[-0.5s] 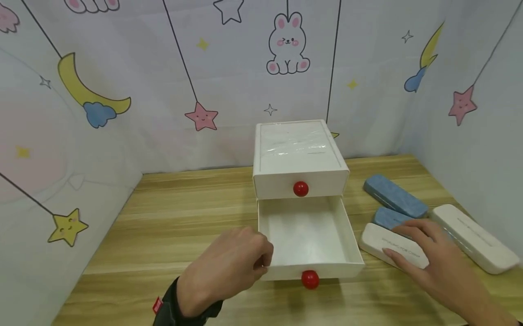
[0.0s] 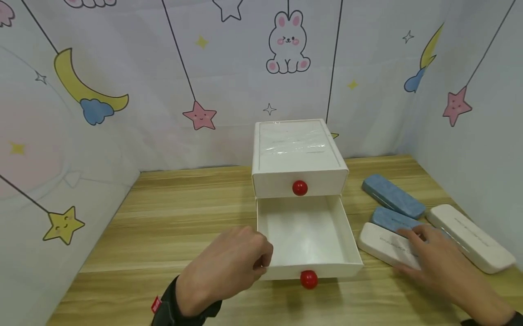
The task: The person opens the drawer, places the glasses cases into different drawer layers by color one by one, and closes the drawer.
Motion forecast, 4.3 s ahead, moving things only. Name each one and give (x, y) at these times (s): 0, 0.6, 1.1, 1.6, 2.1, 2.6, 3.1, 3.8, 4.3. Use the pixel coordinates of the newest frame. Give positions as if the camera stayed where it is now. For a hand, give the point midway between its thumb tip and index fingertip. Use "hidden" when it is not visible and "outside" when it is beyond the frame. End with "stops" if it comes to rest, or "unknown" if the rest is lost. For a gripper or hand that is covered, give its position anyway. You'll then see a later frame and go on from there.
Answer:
white glasses case: (399, 250) (398, 250) (398, 252) (399, 252) (400, 240) (399, 232) (393, 219) (359, 218) (340, 219)
right hand: (388, 249) (391, 251) (388, 253) (387, 252) (390, 243) (392, 237) (388, 226) (351, 223) (336, 224)

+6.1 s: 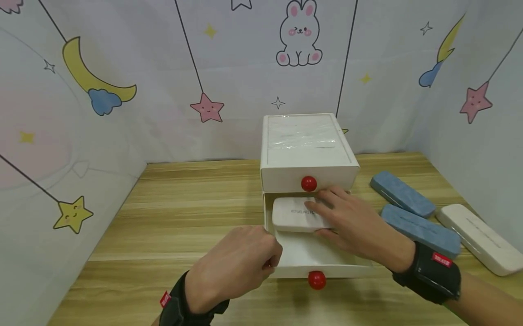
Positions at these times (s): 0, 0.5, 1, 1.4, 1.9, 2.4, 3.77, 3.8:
white glasses case: (311, 215) (309, 214) (308, 212) (308, 209) (307, 206) stops
right hand: (306, 219) (305, 218) (304, 215) (304, 212) (303, 206) (302, 205) (343, 215) (347, 216)

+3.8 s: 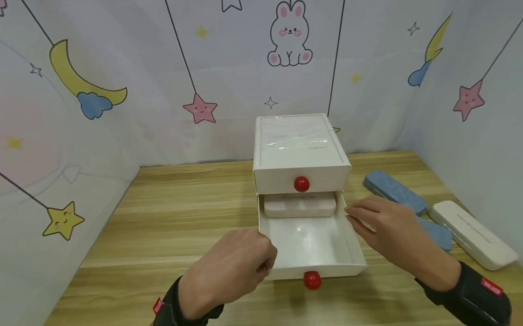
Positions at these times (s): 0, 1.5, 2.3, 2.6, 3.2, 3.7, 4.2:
white glasses case: (474, 235) (464, 226) (469, 230) (470, 230) (471, 228) (468, 222) (454, 216)
right hand: (339, 215) (435, 219) (455, 224) (453, 223) (452, 222) (448, 217) (436, 216)

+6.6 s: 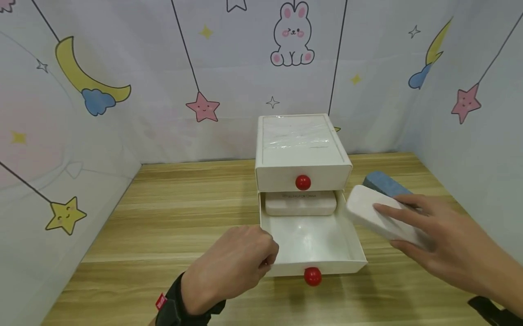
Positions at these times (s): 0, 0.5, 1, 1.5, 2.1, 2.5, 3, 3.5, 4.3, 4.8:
white drawer with red knob: (310, 240) (309, 240) (310, 246) (309, 248) (310, 250) (310, 252) stops
white glasses case: (391, 218) (370, 219) (338, 221) (320, 223) (310, 224) (306, 229) (306, 233) (306, 235) (310, 231) (310, 231)
right hand: (379, 228) (357, 229) (328, 229) (310, 229) (301, 230) (299, 236) (298, 239) (298, 241) (305, 234) (336, 249)

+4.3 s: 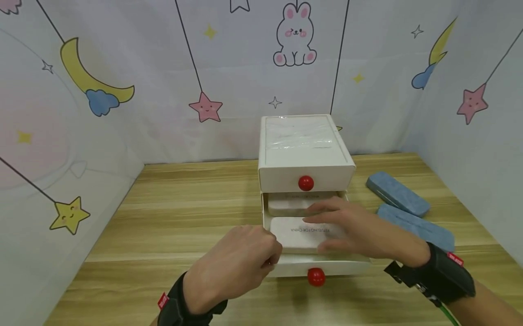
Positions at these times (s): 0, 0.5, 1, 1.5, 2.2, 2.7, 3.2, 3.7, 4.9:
white drawer with red knob: (314, 256) (315, 256) (315, 256) (315, 256) (315, 255) (315, 255) (313, 251) (313, 245) (313, 240)
left hand: (261, 262) (262, 262) (261, 261) (262, 261) (265, 260) (264, 258) (264, 253) (266, 249) (323, 252)
right hand: (307, 234) (339, 250) (341, 252) (340, 248) (344, 234) (336, 160) stops

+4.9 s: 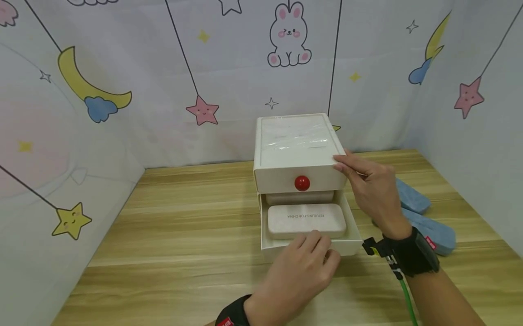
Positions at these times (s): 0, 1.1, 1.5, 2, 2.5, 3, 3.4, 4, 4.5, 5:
white drawer with red knob: (309, 240) (309, 236) (308, 232) (306, 225) (305, 218) (304, 212) (303, 210) (302, 205) stops
left hand: (319, 252) (316, 253) (315, 247) (311, 239) (308, 231) (305, 226) (304, 223) (302, 217) (300, 211) (299, 207)
right hand: (330, 162) (331, 162) (331, 162) (331, 162) (331, 161) (338, 183) (335, 209) (333, 205) (333, 201) (333, 198)

